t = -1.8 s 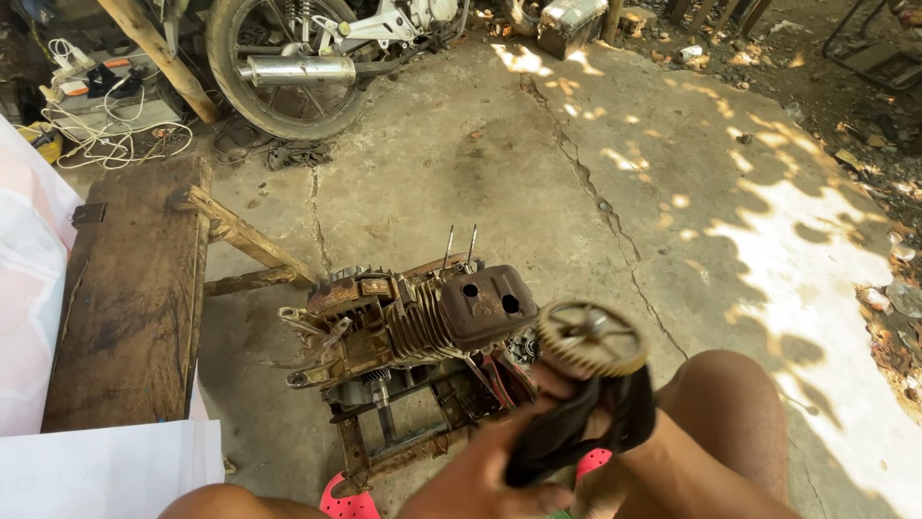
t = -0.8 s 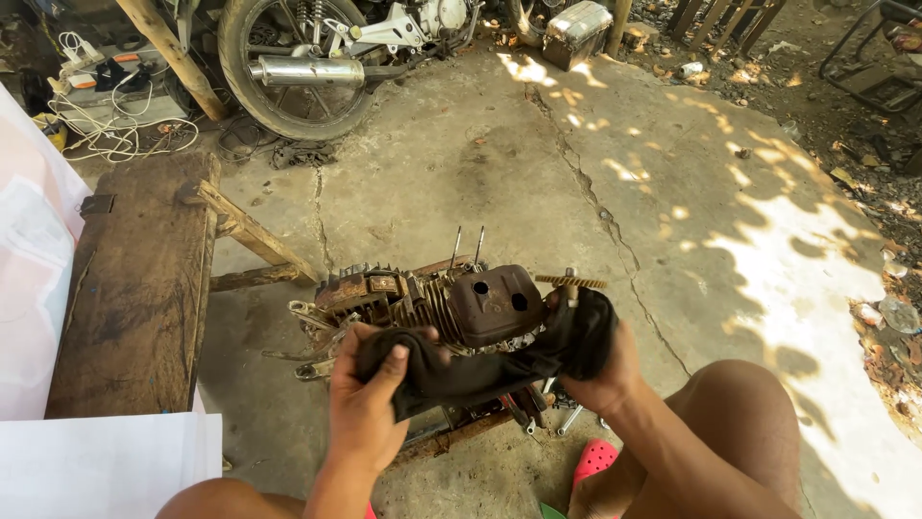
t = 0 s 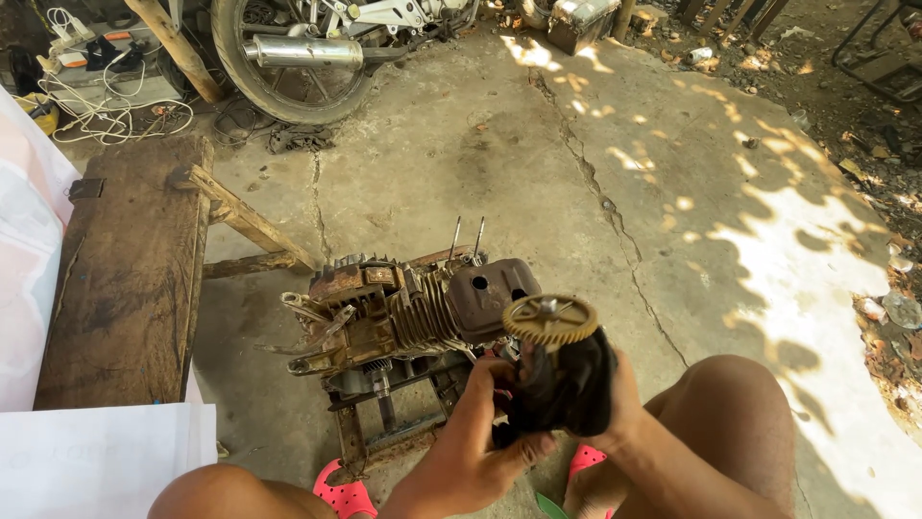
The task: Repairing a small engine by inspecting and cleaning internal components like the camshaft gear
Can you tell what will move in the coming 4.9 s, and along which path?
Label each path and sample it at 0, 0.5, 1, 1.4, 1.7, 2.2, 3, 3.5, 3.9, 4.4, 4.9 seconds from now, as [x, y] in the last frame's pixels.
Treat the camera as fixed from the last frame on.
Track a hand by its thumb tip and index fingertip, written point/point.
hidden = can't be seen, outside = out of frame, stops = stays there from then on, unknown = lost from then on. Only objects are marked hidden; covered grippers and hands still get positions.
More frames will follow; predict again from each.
camshaft with yellow gear: [550, 319] [580, 287] [590, 270] [573, 279] [559, 302] [566, 297] [560, 298] [564, 293] [559, 299] stops
black rag: [562, 386] [566, 375] [577, 357] [565, 370] [566, 383] [565, 375] [550, 384] [562, 374] [550, 378] [548, 380] [554, 375]
left hand: [551, 442]/[529, 375] [522, 409]/[513, 400] [497, 431]/[477, 421] [493, 451]/[479, 454] [504, 475]/[508, 459] [498, 435]/[492, 415] [508, 419]/[459, 419] [485, 391]/[493, 378] [505, 406]/[495, 393] [495, 378]/[506, 388] [509, 400]/[514, 393]
right hand: [598, 330]/[582, 319] [606, 307]/[585, 298] [607, 289]/[582, 281] [596, 294]/[557, 285] [591, 314]/[551, 308] [601, 304]/[564, 294] [594, 301]/[562, 292] [585, 319]/[561, 311] [577, 326]/[553, 318] stops

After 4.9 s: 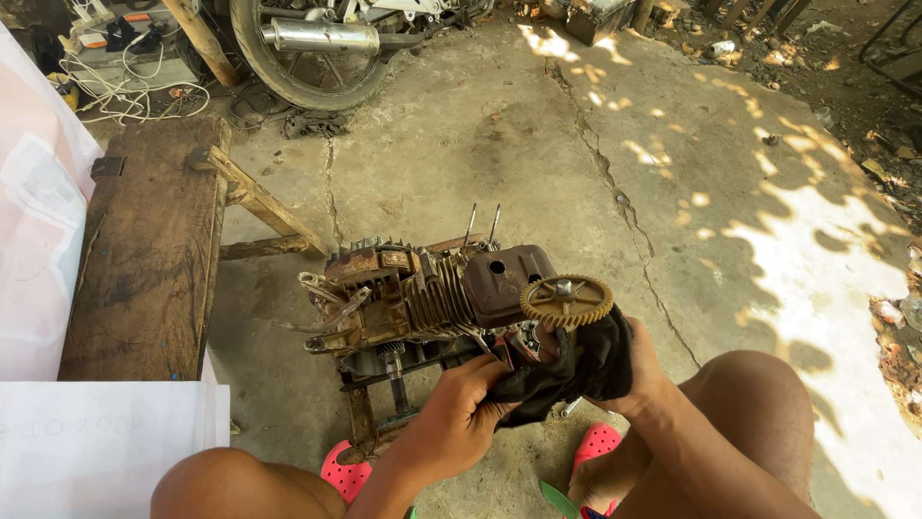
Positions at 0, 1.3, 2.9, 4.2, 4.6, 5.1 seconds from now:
camshaft with yellow gear: [566, 300] [562, 304] [549, 299] [447, 350] [469, 365] [485, 383]
black rag: [565, 373] [553, 385] [552, 375] [552, 370] [526, 424] [546, 339]
left hand: [521, 397]/[526, 391] [524, 402]/[522, 400] [509, 399]/[505, 398] [449, 371]/[480, 323] [421, 340]/[507, 341] [455, 337]/[521, 341]
right hand: [587, 330]/[564, 321] [593, 333]/[572, 322] [583, 322]/[564, 300] [605, 342]/[616, 327] [537, 409]/[534, 386] [554, 375]/[553, 365]

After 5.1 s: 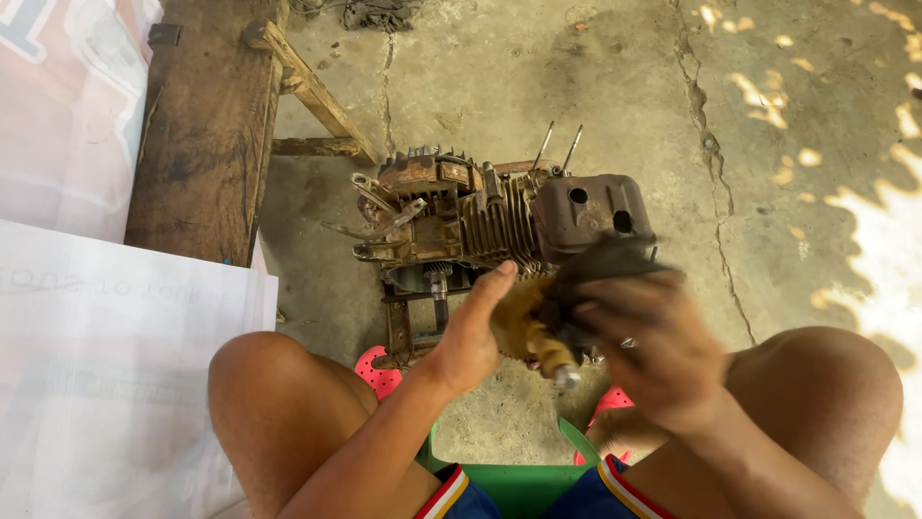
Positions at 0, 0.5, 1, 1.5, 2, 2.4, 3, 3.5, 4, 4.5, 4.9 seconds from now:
camshaft with yellow gear: [527, 320] [495, 291] [490, 318] [506, 312] [498, 299] [522, 327] [524, 332] [531, 313] [533, 315] [516, 322] [521, 322]
black rag: [598, 283] [568, 341] [578, 343] [585, 333] [604, 333] [593, 286] [586, 313] [587, 292] [588, 296] [618, 309] [569, 296]
left hand: [503, 270]/[568, 284] [465, 248]/[527, 266] [461, 277]/[539, 296] [482, 274]/[512, 304] [473, 265]/[499, 281] [509, 307]/[573, 266] [539, 304]/[562, 297] [561, 293]/[575, 273] [561, 293]/[576, 279] [544, 305]/[550, 299] [544, 314]/[548, 293]
right hand: [601, 321]/[602, 309] [626, 324]/[604, 330] [606, 286]/[601, 285] [607, 303]/[597, 300] [632, 303]/[627, 308] [626, 298]/[643, 275] [601, 297]/[625, 295] [599, 287]/[617, 285] [590, 301]/[598, 260] [706, 260]/[647, 272] [573, 326]/[574, 283]

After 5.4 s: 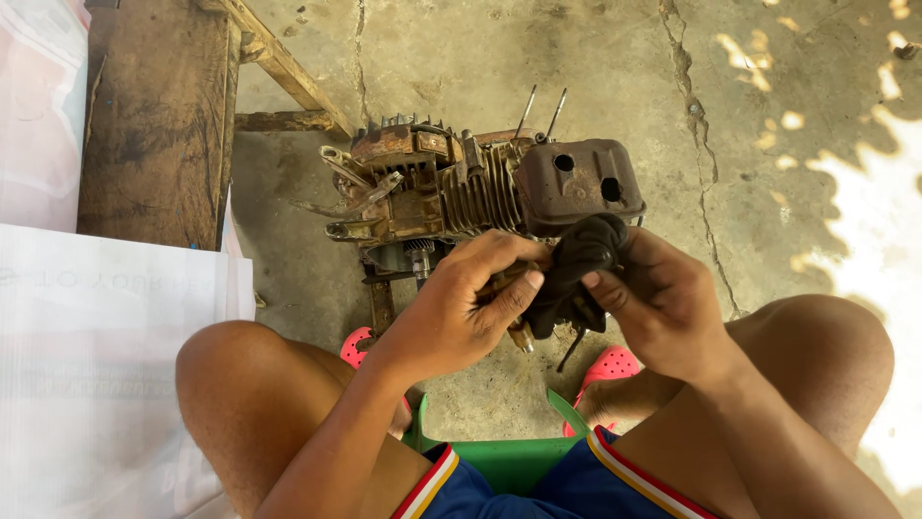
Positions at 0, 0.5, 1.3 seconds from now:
left hand: [536, 281]/[547, 264] [553, 304]/[554, 290] [543, 277]/[545, 268]
right hand: [588, 285]/[576, 247] [582, 261]/[593, 251] [576, 270]/[575, 245]

